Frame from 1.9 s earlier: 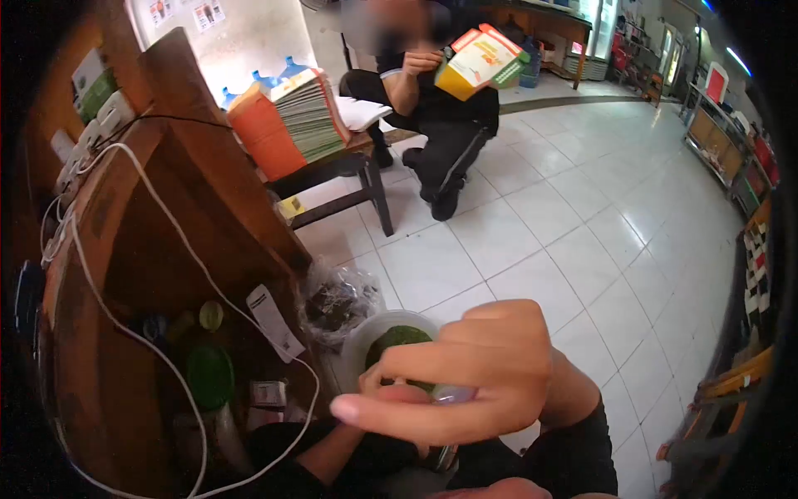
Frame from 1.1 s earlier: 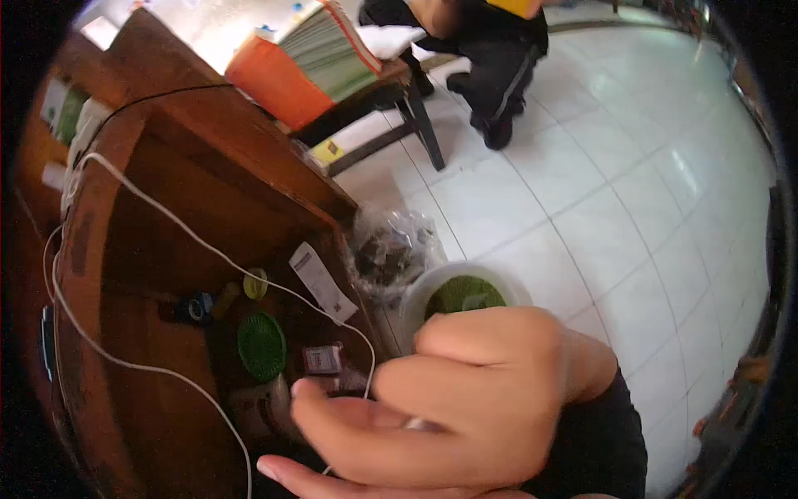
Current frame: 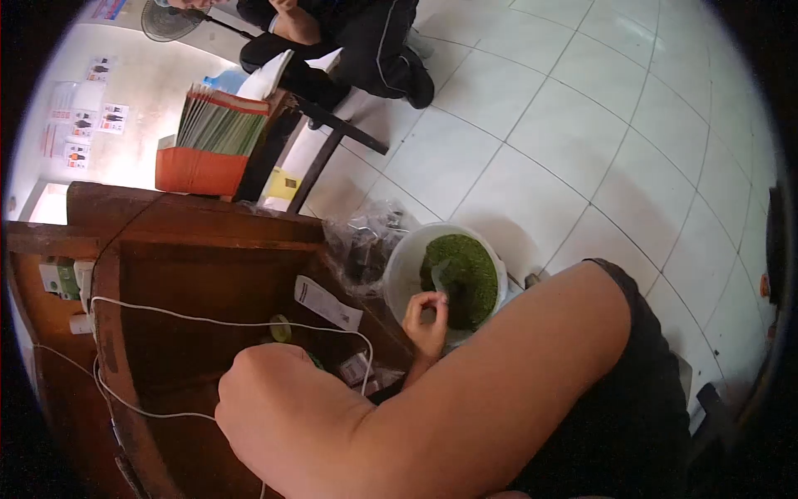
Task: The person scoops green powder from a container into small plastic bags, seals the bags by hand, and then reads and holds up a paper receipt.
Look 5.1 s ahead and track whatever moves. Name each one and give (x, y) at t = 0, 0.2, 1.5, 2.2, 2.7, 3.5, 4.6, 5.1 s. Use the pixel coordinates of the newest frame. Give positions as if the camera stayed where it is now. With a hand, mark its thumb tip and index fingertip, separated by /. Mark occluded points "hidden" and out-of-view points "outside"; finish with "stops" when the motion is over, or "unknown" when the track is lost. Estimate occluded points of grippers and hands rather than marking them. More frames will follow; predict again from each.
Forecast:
white paper receipt: (328, 304) (328, 304) (328, 304) (328, 304) (328, 304) (316, 244) (328, 238) (469, 245)
small clear plastic zip bag: (439, 281) (437, 278) (391, 318) (416, 336) (526, 280) (512, 270) (520, 265) (543, 247)
left hand: (441, 296)/(437, 295) (439, 296)/(436, 296) (395, 319)/(393, 310) (412, 343)/(409, 335) (356, 338)/(359, 344) (321, 258)/(306, 246) (323, 248)/(308, 228) (484, 246)/(483, 217)
right hand: (284, 446)/(291, 435) (280, 402)/(286, 392) (389, 327)/(391, 315) (413, 334)/(417, 329) (522, 276)/(524, 276) (512, 264)/(511, 264) (521, 262)/(521, 264) (535, 249)/(543, 245)

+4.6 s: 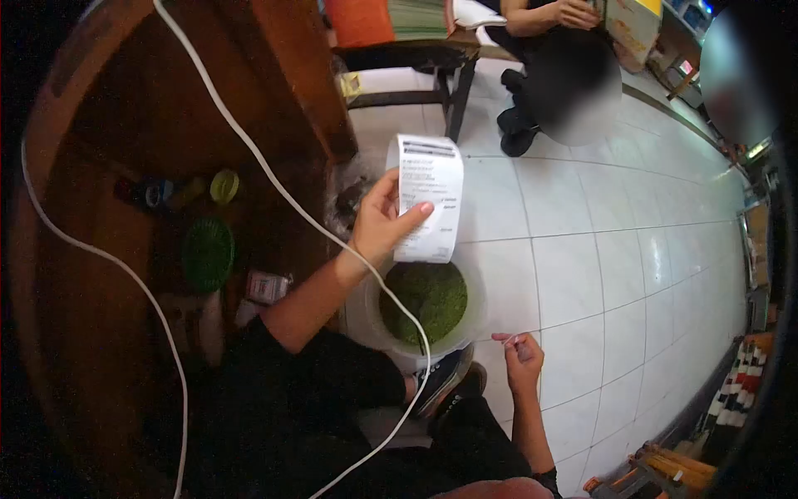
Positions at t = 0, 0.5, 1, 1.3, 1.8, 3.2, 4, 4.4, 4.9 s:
white paper receipt: (429, 200) (489, 300) (540, 293) (545, 209) (549, 240) (587, 367) (598, 310) (621, 137) hidden
small clear plastic zip bag: (507, 342) (530, 344) (547, 349) (546, 340) (540, 349) (550, 420) (616, 223) (619, 172) (673, 159)
left hand: (428, 207)/(423, 173) (504, 312)/(513, 290) (537, 296)/(534, 265) (540, 220)/(539, 202) (513, 247)/(513, 230) (557, 314)/(512, 187) unknown
right hand: (509, 341)/(510, 342) (524, 341)/(532, 344) (556, 339)/(556, 336) (559, 335)/(554, 333) (549, 338)/(549, 340) (561, 390)/(560, 380) (602, 309)/(593, 302) (632, 154)/(632, 152) unknown

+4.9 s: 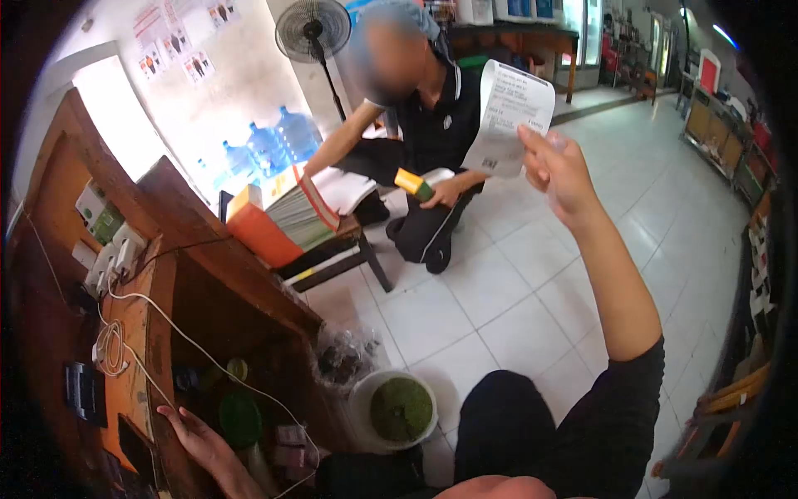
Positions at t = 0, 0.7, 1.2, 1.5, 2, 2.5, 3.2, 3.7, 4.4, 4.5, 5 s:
white paper receipt: (509, 120) (465, 104) (454, 128) (406, 123) (345, 338) (358, 332) (344, 353) (352, 370) (341, 379) (336, 381) (334, 387)
small clear plastic zip bag: (498, 250) (520, 201) (512, 229) (486, 209) (382, 383) hidden hidden hidden hidden hidden hidden
left hand: (160, 416)/(159, 403) (161, 413)/(159, 401) (161, 413)/(158, 400) (162, 415)/(159, 401) (162, 418)/(159, 397) (326, 348)/(308, 343) (325, 341)/(326, 341) (335, 356)/(337, 349) (290, 361)/(299, 347) (285, 364)/(296, 353) (286, 350)/(295, 355)
right hand: (523, 125)/(520, 139) (475, 112)/(475, 141) (480, 127)/(485, 165) (444, 114)/(446, 151) (356, 353)/(369, 357) (368, 346)/(375, 353) (364, 359)/(368, 365) (372, 368)/(376, 371) (372, 375)/(379, 378) (371, 375)/(377, 377) (383, 380)/(382, 370)

